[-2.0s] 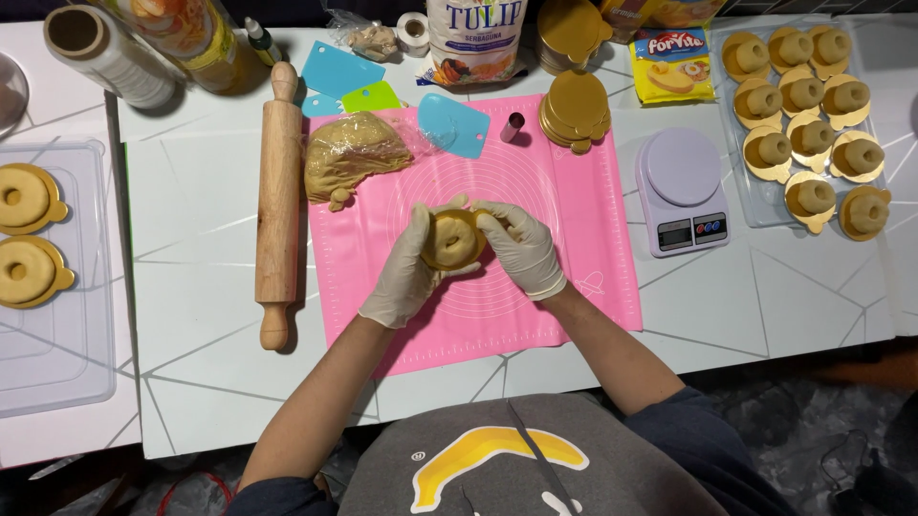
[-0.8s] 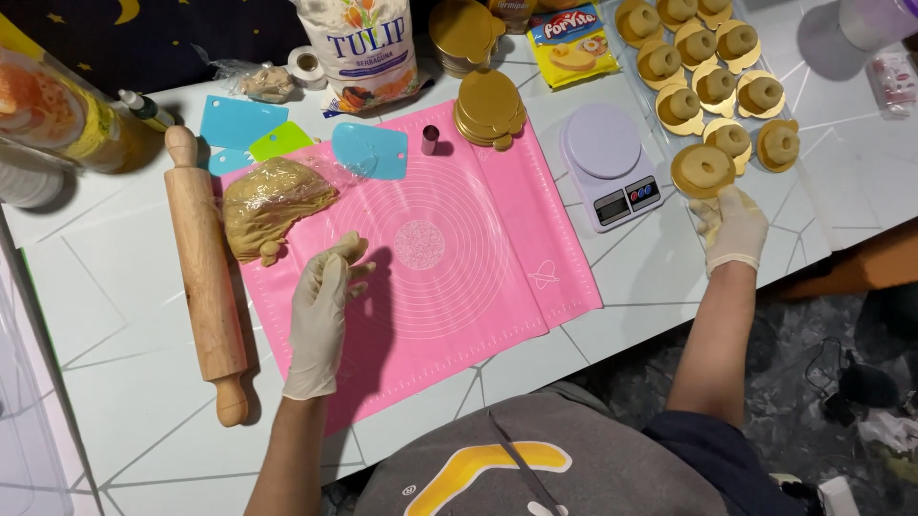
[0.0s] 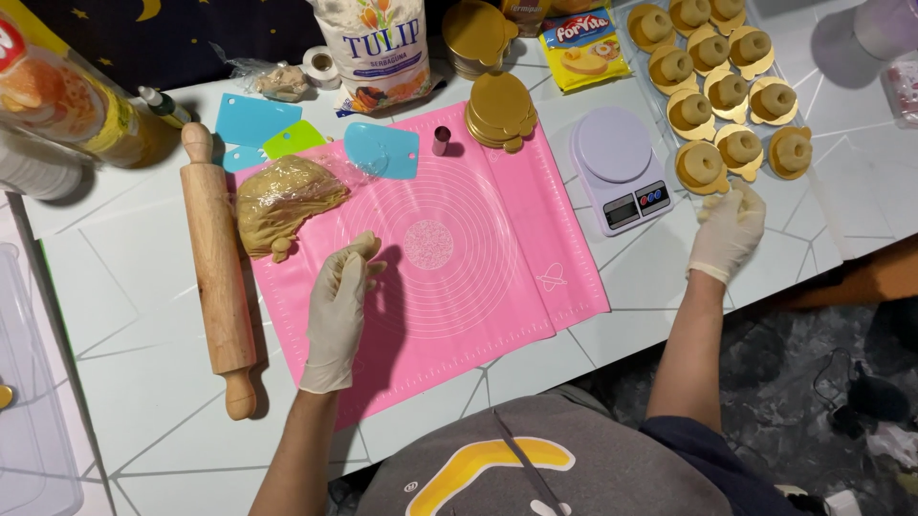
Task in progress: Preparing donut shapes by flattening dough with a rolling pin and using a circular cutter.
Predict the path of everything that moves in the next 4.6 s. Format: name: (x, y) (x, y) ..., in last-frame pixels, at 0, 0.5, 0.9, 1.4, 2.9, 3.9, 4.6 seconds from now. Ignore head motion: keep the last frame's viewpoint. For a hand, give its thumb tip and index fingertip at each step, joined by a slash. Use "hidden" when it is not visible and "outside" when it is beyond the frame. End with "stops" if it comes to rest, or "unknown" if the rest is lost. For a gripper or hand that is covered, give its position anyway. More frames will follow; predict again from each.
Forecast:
rounded blue dough scraper: (382, 151) (382, 151) (382, 151) (368, 144) (381, 131) (383, 245) (494, 185)
small metal cylinder cutter: (442, 140) (442, 140) (437, 143) hidden (433, 116) (437, 122) (437, 122)
left hand: (356, 257)/(368, 239) (402, 270)/(392, 261) (362, 256)/(352, 244) (353, 252)/(343, 237) (382, 143)/(364, 127) (375, 253)/(361, 232) (387, 253)/(372, 226)
right hand: (738, 197)/(737, 181) (469, 214)/(463, 205) (429, 128)/(424, 111) (384, 169)/(373, 115) (418, 133)/(425, 103) (398, 241)/(388, 229) (494, 188)/(502, 169)

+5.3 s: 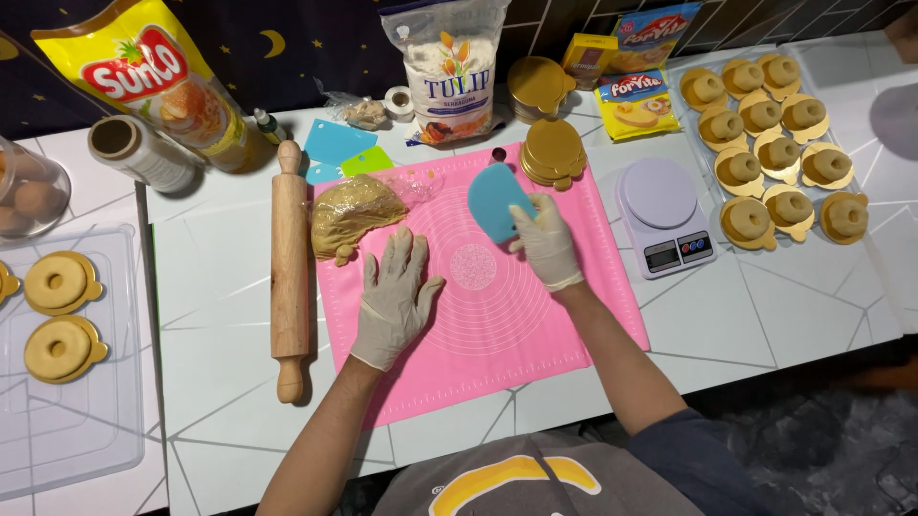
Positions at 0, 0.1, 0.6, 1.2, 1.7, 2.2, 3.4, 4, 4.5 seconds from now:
rounded blue dough scraper: (501, 202) (495, 206) (503, 197) (520, 192) (522, 195) (523, 196) (523, 196) (394, 223) (322, 225)
left hand: (445, 279)/(423, 236) (445, 279)/(424, 236) (416, 254)/(414, 246) (389, 251)/(382, 240) (389, 254)/(377, 240) (390, 256)/(374, 248) (391, 255)/(379, 265) (379, 257)/(316, 237) (379, 258)/(303, 243)
right hand: (513, 206)/(523, 201) (506, 210)/(516, 205) (510, 212)/(520, 192) (516, 208)/(530, 188) (519, 208)/(530, 187) (524, 198)/(531, 188) (521, 198)/(530, 192) (407, 233)/(402, 218) (323, 232)/(304, 222)

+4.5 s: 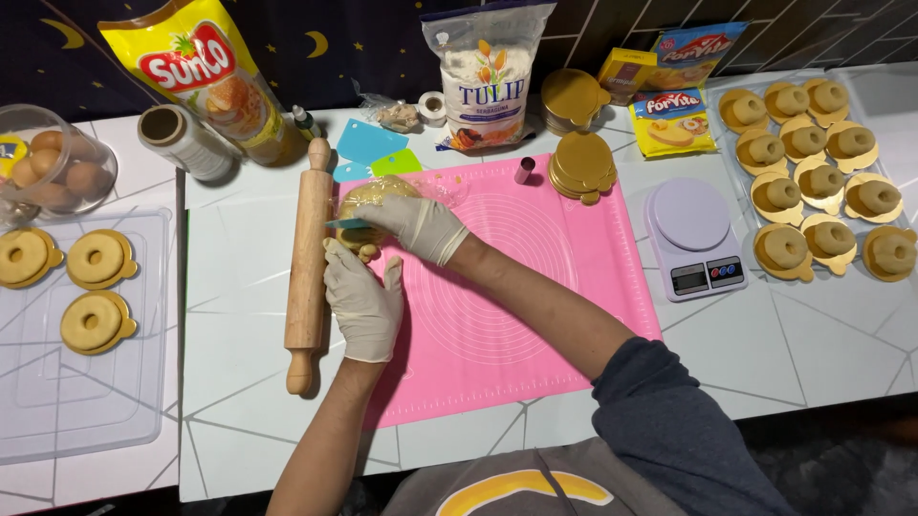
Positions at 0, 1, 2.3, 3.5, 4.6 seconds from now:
rounded blue dough scraper: (349, 224) (353, 223) (332, 222) (545, 241) (563, 241)
left hand: (401, 260)/(329, 241) (376, 232)/(343, 243) (371, 243)/(344, 257) stops
right hand: (349, 231)/(332, 220) (373, 231)/(365, 214) (353, 232)/(342, 219) (548, 245)/(551, 235) (567, 238)/(568, 230)

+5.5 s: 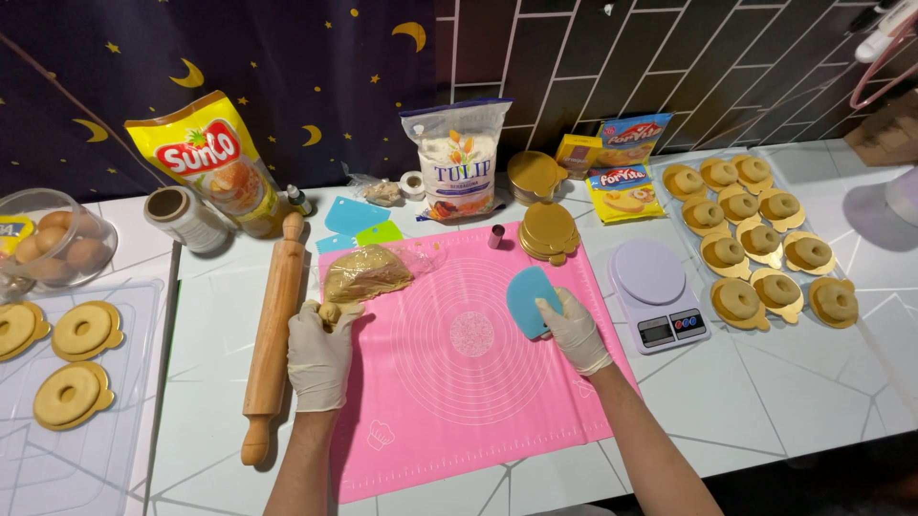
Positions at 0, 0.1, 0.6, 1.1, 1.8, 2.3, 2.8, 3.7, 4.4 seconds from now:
rounded blue dough scraper: (534, 302) (533, 302) (533, 302) (361, 288) (318, 297) (319, 300) (316, 308) (465, 296) (538, 300)
wooden rolling pin: (275, 328) (275, 328) (275, 328) (275, 328) (275, 328) (275, 328) (275, 328) (238, 333) (278, 339)
small piece of dough: (331, 312) (332, 313) (332, 313) (330, 316) (333, 317) (334, 322) (335, 328) (336, 322) (281, 324)
left hand: (360, 308)/(331, 324) (364, 311)/(331, 327) (358, 310)/(331, 324) (344, 312)/(326, 326) (345, 320)/(328, 327) (344, 323)/(328, 331) (351, 333)/(335, 335) (375, 316)/(315, 326) (294, 318)/(280, 318)
right hand: (536, 300)/(538, 292) (536, 301)/(538, 292) (536, 302)/(537, 295) (377, 293)/(376, 280) (338, 293)/(333, 285) (341, 300)/(332, 288) (328, 308)/(323, 296) (469, 294)/(470, 286) (546, 297)/(543, 289)

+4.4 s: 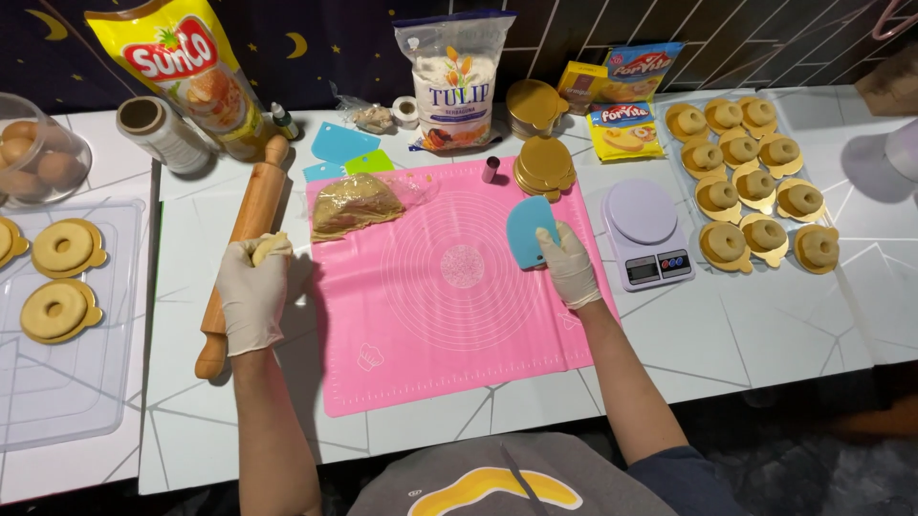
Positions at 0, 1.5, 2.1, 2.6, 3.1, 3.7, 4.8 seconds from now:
small piece of dough: (271, 248) (467, 263) (467, 275) (468, 278) (442, 261) (444, 265) (463, 271)
left hand: (285, 243)/(270, 242) (476, 268)/(480, 265) (486, 285)/(463, 246) (479, 290)/(464, 247) (449, 257)/(443, 245) (451, 262)/(443, 249) (452, 260)/(449, 259)
right hand: (540, 230)/(538, 223) (539, 240)/(560, 213) (462, 272)/(456, 262) (481, 281)/(478, 247) (665, 280)/(675, 264) (667, 292)/(668, 266) (455, 289)/(456, 258)

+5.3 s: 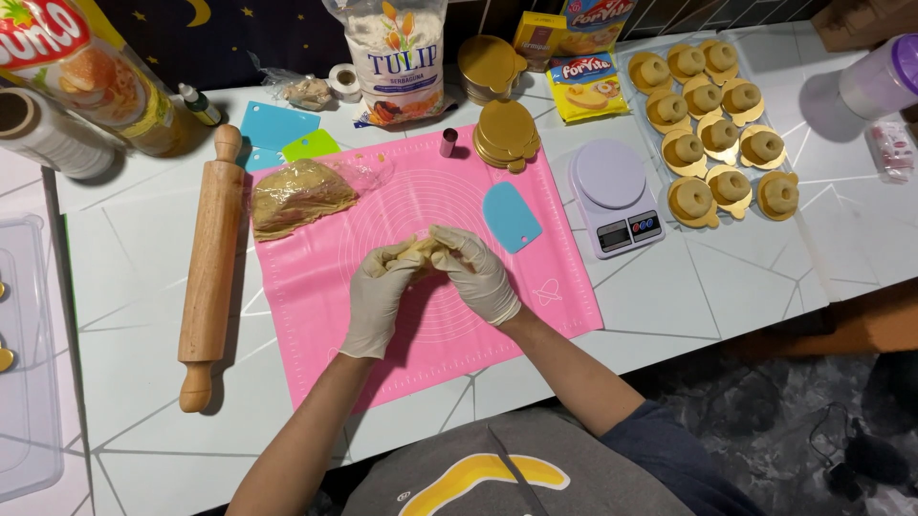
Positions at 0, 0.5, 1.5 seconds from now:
small piece of dough: (423, 252) (431, 261) (445, 276)
left hand: (426, 253)/(414, 244) (439, 275)/(416, 248) (459, 289)/(438, 242)
right hand: (428, 258)/(432, 227) (426, 268)/(418, 244) (441, 270)/(443, 288)

